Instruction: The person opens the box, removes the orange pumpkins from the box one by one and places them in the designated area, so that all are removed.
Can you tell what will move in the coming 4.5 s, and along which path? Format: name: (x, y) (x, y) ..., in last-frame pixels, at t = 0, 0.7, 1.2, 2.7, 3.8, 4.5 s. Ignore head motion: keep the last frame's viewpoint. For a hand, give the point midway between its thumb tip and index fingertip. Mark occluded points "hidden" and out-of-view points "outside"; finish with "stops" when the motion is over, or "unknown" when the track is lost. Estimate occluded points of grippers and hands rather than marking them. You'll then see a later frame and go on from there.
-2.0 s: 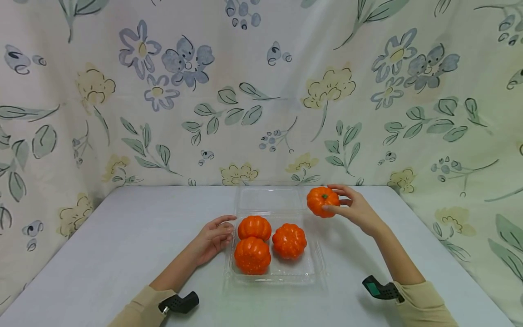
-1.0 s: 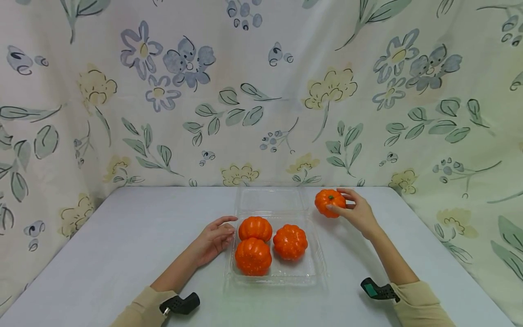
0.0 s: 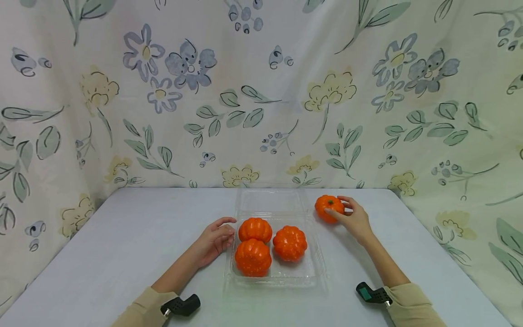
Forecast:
right hand: (334, 204) (333, 206) (333, 206) (328, 195) (301, 215) (287, 230)

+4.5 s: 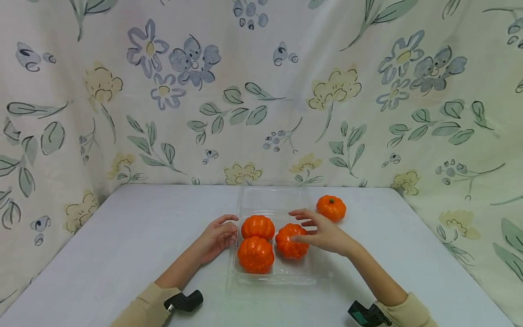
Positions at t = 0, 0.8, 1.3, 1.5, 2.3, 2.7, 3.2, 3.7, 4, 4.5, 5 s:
small orange pumpkin: (292, 242) (291, 241) (291, 240) (293, 237) (297, 230) (297, 227) (298, 227) (301, 227) (303, 227) (309, 227) (312, 229)
right hand: (290, 228) (284, 242) (285, 240) (288, 238) (292, 229) (294, 226) (295, 226) (299, 227) (301, 227) (306, 228) (306, 223)

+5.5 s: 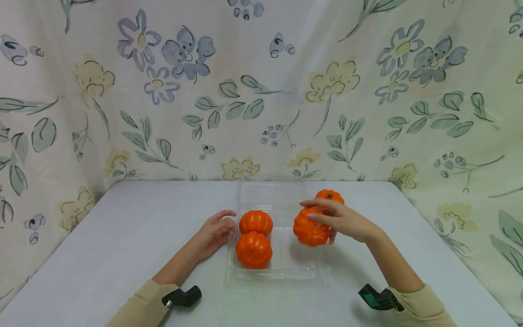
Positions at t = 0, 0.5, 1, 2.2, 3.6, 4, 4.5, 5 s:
small orange pumpkin: (312, 227) (315, 225) (316, 221) (318, 219) (325, 227) (324, 227) (324, 225) (330, 218)
right hand: (306, 213) (311, 214) (315, 217) (317, 215) (326, 223) (326, 225) (325, 224) (333, 217)

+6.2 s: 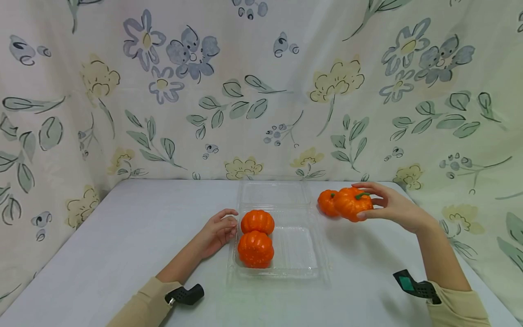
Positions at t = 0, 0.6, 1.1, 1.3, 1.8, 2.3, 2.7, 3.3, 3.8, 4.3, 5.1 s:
small orange pumpkin: (354, 204) (361, 199) (365, 197) (367, 197) (368, 200) (369, 204) (369, 206) stops
right hand: (356, 201) (366, 195) (370, 194) (371, 194) (373, 196) (374, 200) (375, 202) (374, 204) (375, 203) (377, 201) (379, 194)

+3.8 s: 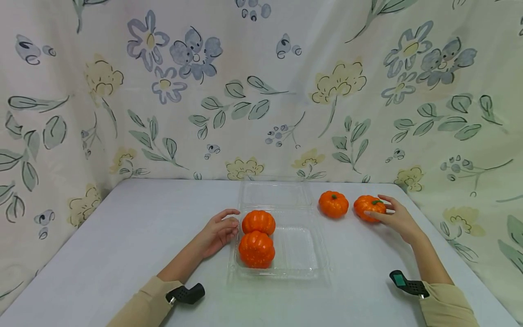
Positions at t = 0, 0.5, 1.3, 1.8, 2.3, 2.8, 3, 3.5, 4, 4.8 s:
right hand: (376, 205) (379, 203) (381, 195) (375, 189) (362, 186) (341, 187) (336, 188) (325, 192) (309, 195) (278, 209)

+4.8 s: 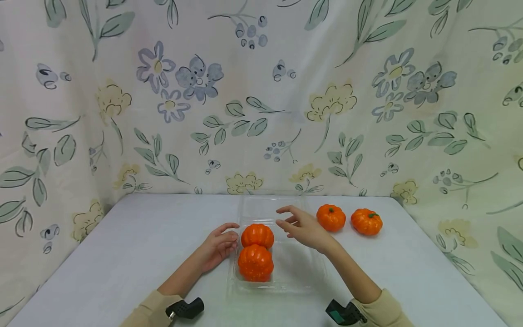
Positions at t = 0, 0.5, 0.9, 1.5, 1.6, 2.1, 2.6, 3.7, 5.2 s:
small orange pumpkin: (257, 238) (257, 238) (257, 238) (256, 238) (257, 238) (257, 236) (260, 232) (267, 224) (279, 222)
right hand: (276, 220) (264, 230) (261, 230) (254, 233) (254, 235) (254, 233) (258, 229) (265, 221) (278, 212)

